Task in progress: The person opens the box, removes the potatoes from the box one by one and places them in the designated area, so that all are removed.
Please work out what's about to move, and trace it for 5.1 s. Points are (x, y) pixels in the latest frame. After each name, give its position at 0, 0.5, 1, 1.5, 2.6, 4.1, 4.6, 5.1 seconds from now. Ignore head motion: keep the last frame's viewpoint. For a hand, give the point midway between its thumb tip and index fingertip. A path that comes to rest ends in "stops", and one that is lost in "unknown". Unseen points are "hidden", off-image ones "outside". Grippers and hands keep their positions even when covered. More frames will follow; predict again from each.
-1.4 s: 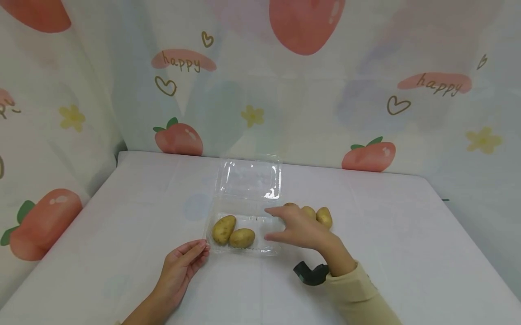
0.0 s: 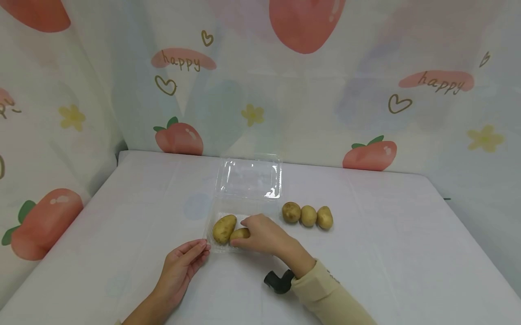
small oval potato: (241, 237) (240, 236) (240, 236) (242, 233) (252, 223) (288, 214) (298, 220) (299, 229)
right hand: (249, 240) (249, 241) (249, 243) (247, 237) (255, 223) (290, 215) (302, 219) (302, 229)

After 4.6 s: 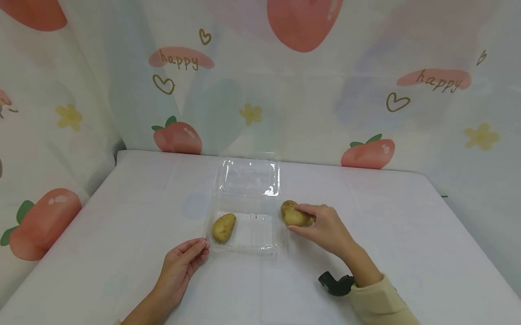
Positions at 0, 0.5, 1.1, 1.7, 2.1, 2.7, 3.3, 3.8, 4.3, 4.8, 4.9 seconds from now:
small oval potato: (297, 218) (298, 228) (296, 230) (295, 232) (295, 233) (295, 235) stops
right hand: (301, 218) (301, 227) (300, 230) (299, 231) (299, 233) (300, 238) (299, 238) (299, 238) (298, 240) (299, 236) (299, 234)

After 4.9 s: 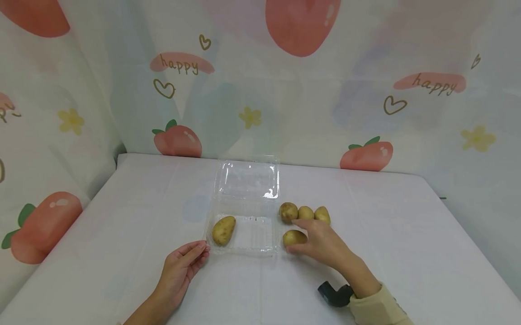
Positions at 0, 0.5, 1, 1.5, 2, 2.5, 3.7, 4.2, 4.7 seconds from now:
right hand: (298, 235) (295, 232) (286, 233) (268, 231) (252, 228) (241, 225) (232, 230) (231, 234) (231, 235)

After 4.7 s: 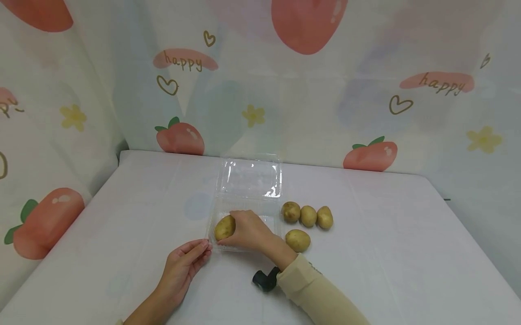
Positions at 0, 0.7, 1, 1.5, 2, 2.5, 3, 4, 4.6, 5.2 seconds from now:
large oblong potato: (225, 228) (238, 224) (242, 222) (253, 219) (267, 216) (282, 218) (295, 219) (317, 232) (322, 238) (323, 244)
right hand: (234, 234) (247, 223) (251, 221) (262, 219) (276, 216) (290, 217) (302, 221) (324, 233) (330, 237) (330, 243)

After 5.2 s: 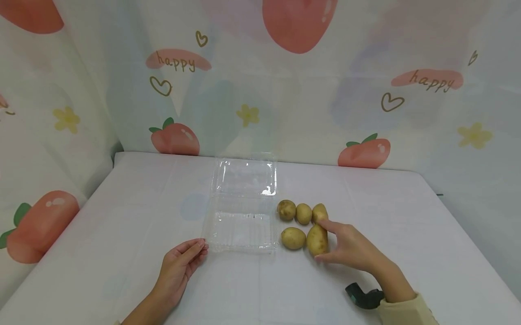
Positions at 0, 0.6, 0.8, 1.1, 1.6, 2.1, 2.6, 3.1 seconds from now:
right hand: (325, 239) (324, 244) (324, 243) (324, 242) (325, 242) (334, 240) (341, 240) unknown

